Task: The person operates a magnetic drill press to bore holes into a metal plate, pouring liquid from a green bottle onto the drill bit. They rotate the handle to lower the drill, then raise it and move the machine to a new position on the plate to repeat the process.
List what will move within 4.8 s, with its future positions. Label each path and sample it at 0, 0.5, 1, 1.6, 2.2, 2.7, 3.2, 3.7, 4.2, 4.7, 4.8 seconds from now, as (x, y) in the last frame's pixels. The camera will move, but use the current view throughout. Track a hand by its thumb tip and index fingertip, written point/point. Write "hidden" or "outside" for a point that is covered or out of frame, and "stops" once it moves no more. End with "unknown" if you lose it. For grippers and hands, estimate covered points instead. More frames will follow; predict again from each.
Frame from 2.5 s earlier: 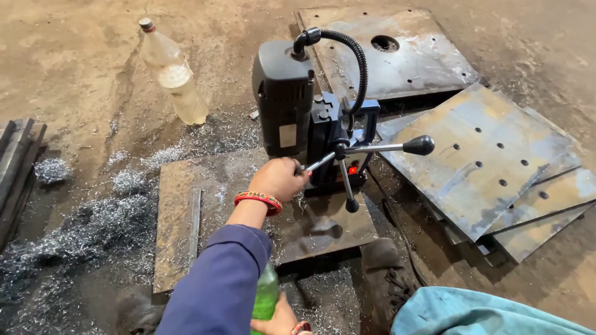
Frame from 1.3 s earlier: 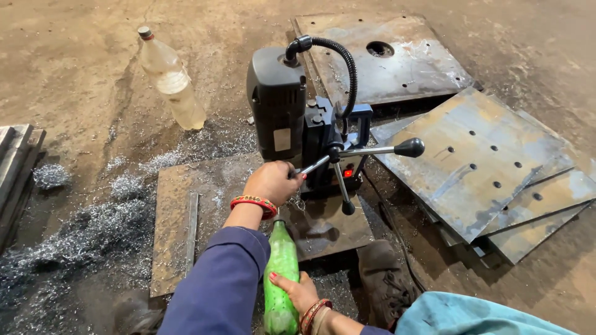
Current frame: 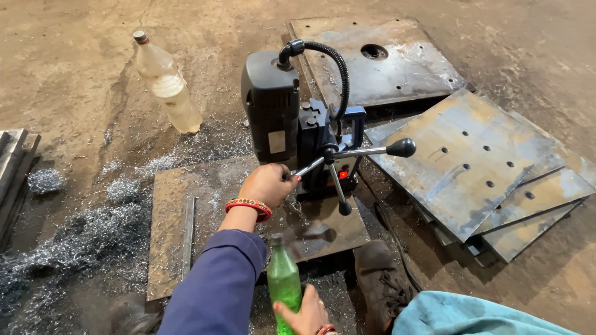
left hand: (297, 180)/(289, 180) (299, 183)/(289, 184) (297, 180)/(285, 183) (301, 181)/(289, 184) (297, 181)/(288, 182) (297, 180)/(246, 167) (293, 187)/(236, 155) (290, 190)/(233, 154) stops
right hand: (280, 301)/(307, 285) (422, 137)/(415, 131) (354, 156)/(376, 159) (354, 158)/(379, 161) (350, 160)/(374, 166) (346, 160)/(376, 167) (345, 163)/(375, 169) stops

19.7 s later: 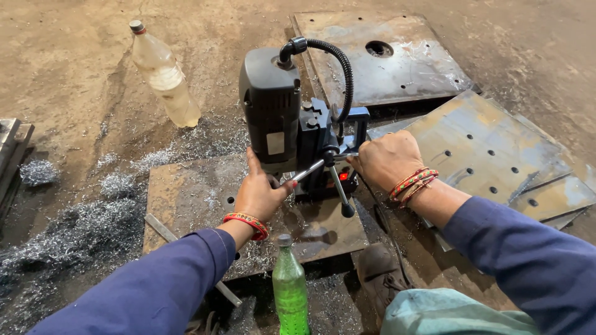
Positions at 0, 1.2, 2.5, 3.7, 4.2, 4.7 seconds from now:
left hand: (294, 185)/(238, 148) (294, 185)/(239, 148) (293, 185)/(238, 149) (302, 189)/(250, 156) stops
right hand: (348, 160)/(377, 166) (347, 161)/(377, 166) (347, 161)/(377, 166) (375, 161)/(368, 159) stops

